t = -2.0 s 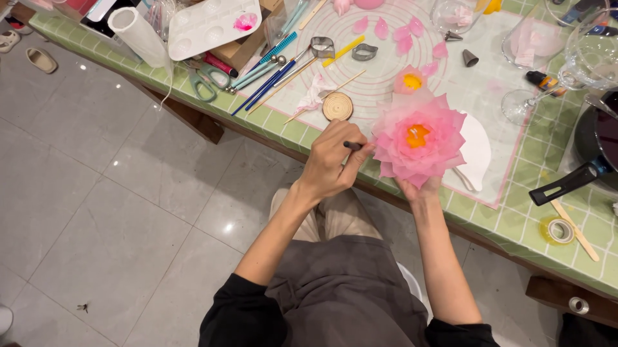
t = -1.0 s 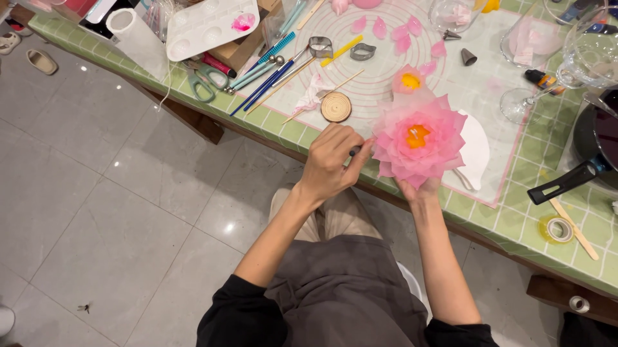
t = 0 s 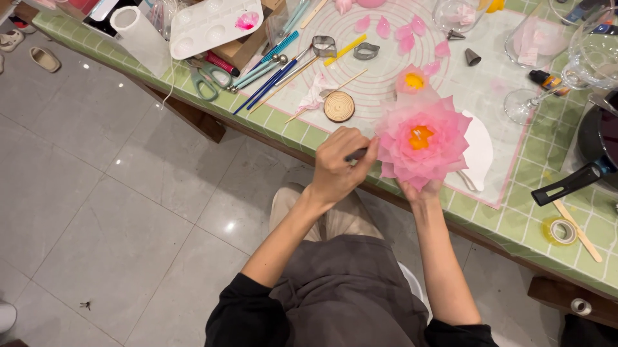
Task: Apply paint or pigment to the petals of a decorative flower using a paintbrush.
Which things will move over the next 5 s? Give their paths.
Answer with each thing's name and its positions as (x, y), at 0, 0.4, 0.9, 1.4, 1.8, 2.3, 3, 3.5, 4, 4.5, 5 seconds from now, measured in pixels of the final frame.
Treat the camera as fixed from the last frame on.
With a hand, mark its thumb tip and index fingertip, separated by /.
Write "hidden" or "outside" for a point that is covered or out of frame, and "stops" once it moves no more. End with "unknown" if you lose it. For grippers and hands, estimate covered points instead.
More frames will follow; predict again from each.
large pink lotus flower: (421, 139) (424, 140) (423, 141) (425, 141) (425, 141) (431, 141) (432, 140) (431, 140) (436, 141) stops
black paintbrush: (356, 155) (367, 151) (361, 145) (366, 147) (371, 146) (312, 134) (316, 135) (317, 148) (319, 151) (327, 154) (328, 150)
left hand: (375, 139)/(364, 150) (383, 140)/(373, 148) (379, 137)/(366, 149) (383, 135)/(372, 148) (387, 140)/(374, 149) (325, 127)/(328, 139) (322, 127)/(328, 135) (324, 141)/(330, 146) (317, 143)/(325, 148) (325, 146)/(332, 152) (325, 144)/(332, 148)

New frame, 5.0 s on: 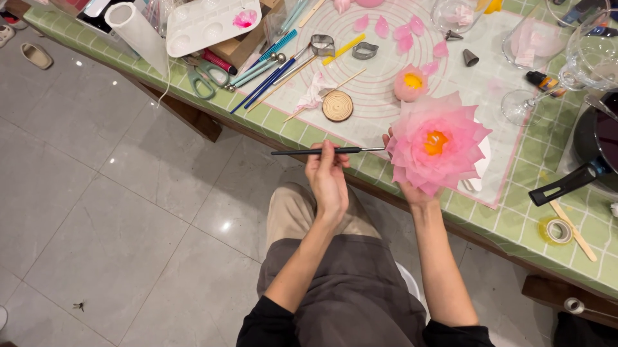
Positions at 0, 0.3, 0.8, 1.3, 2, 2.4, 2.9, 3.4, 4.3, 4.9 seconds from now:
large pink lotus flower: (436, 145) (436, 144) (431, 141) (422, 142) (424, 139) (423, 137) (423, 135) (417, 137) stops
black paintbrush: (328, 150) (331, 148) (335, 159) (370, 176) (314, 74) (317, 68) (334, 99) (368, 103) (384, 108) (383, 111)
crumpled pink-stained tissue: (314, 93) (314, 93) (314, 93) (314, 93) (314, 96) (325, 82) (343, 103) (370, 118) (376, 125) (380, 125)
left hand: (326, 144)/(333, 148) (326, 139)/(333, 144) (352, 146)/(351, 155) (384, 159)/(377, 160) (318, 94)/(315, 71) (323, 73)/(319, 69) (351, 112)/(353, 102) (372, 120)/(374, 114) (374, 124)/(373, 114) (380, 127)/(377, 116)

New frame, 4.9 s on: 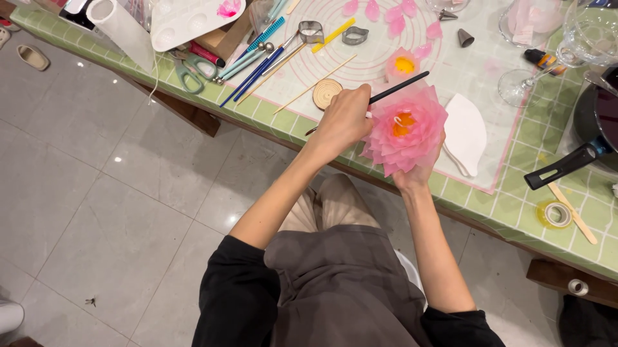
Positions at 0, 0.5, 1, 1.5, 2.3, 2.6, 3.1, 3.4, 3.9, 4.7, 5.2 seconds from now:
black paintbrush: (370, 100) (346, 87) (344, 87) (345, 99) (361, 107) (383, 107) (382, 110) (386, 111) (388, 112) (378, 104) (384, 116)
crumpled pink-stained tissue: (369, 115) (339, 107) (340, 104) (344, 116) (361, 117) (382, 121) (384, 124) (385, 126) (387, 129) (379, 124) (384, 134)
left hand: (367, 117)/(364, 106) (342, 114)/(341, 106) (341, 109)/(342, 104) (350, 121)/(345, 114) (367, 122)/(359, 111) (380, 125)/(377, 117) (372, 121)/(372, 116) (379, 120)/(380, 112) (374, 123)/(380, 119) (372, 122)/(371, 116) (372, 126)/(375, 123)

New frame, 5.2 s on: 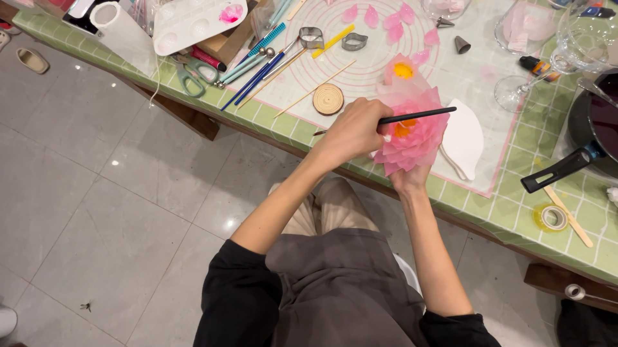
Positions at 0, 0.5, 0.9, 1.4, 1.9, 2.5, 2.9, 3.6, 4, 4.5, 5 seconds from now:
large pink lotus flower: (408, 128) (408, 125) (410, 124) (426, 127) (420, 126) (416, 136) (419, 136) (413, 138) (411, 139) (408, 139) (407, 137)
black paintbrush: (386, 120) (386, 135) (400, 140) (293, 80) (253, 48) (332, 124) (362, 150) (359, 144) (367, 147) (357, 138) (365, 130)
crumpled pink-stained tissue: (386, 139) (385, 150) (399, 156) (313, 102) (284, 92) stops
left hand: (374, 131)/(377, 127) (379, 145)/(388, 136) (397, 150)/(402, 136) (314, 104)/(306, 98) (264, 47)/(269, 51) (353, 114)/(351, 116) (384, 135)/(379, 131) (378, 129)/(375, 128) (382, 133)/(379, 131) (379, 125)/(379, 125) (383, 119)/(382, 120)
right hand: (430, 128)/(412, 111) (439, 130)/(410, 113) (439, 131)/(412, 117) (441, 127)/(415, 107) (446, 134)/(422, 113) (446, 133)/(423, 117) (454, 132)/(426, 113) (459, 134)/(425, 114) (458, 137)/(424, 117) (455, 138)/(421, 117) (450, 132)/(417, 114)

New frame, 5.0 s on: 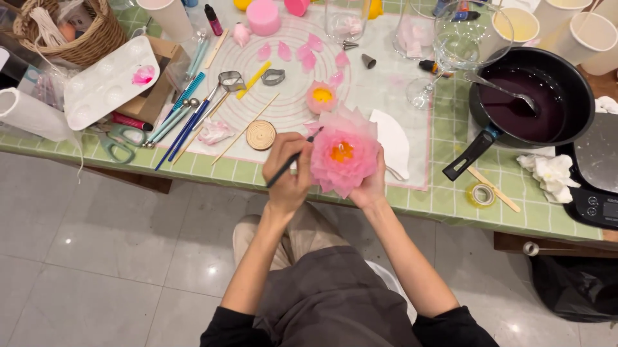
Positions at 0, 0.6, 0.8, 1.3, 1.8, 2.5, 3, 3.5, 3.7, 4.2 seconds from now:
large pink lotus flower: (343, 151) (345, 158) (347, 159) (347, 159) (351, 156) (350, 162) stops
black paintbrush: (294, 157) (100, 79) (110, 87) (109, 88) (111, 78) (284, 155) (296, 167) (305, 164) (299, 169) (298, 164)
left hand: (307, 144)/(307, 146) (101, 70)/(106, 73) (111, 77)/(116, 82) (104, 78)/(107, 84) (105, 70)/(107, 73) (301, 146)/(296, 148) (314, 156)/(305, 155) (319, 155)/(312, 152) (316, 156)/(308, 156) (311, 154)/(305, 154)
right hand: (378, 140)/(347, 129) (378, 143)/(345, 132) (379, 143)/(346, 133) (381, 145)/(348, 132) (378, 148)/(351, 139) (375, 146)/(352, 138) (366, 153)/(352, 144) (376, 150)/(354, 145) stops

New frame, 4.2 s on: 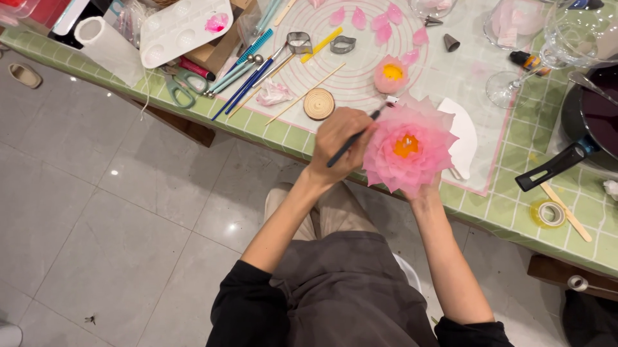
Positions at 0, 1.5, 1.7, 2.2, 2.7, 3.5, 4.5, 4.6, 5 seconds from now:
black paintbrush: (358, 135) (319, 100) (322, 95) (348, 119) (334, 108) (344, 117) (335, 120) (341, 126) (352, 144)
left hand: (374, 127)/(368, 125) (339, 101)/(335, 97) (336, 100)/(335, 96) (359, 120)/(357, 116) (352, 107)/(347, 107) (361, 114)/(356, 114) (352, 112)/(348, 112) (356, 120)/(352, 119) (367, 135)/(362, 134)

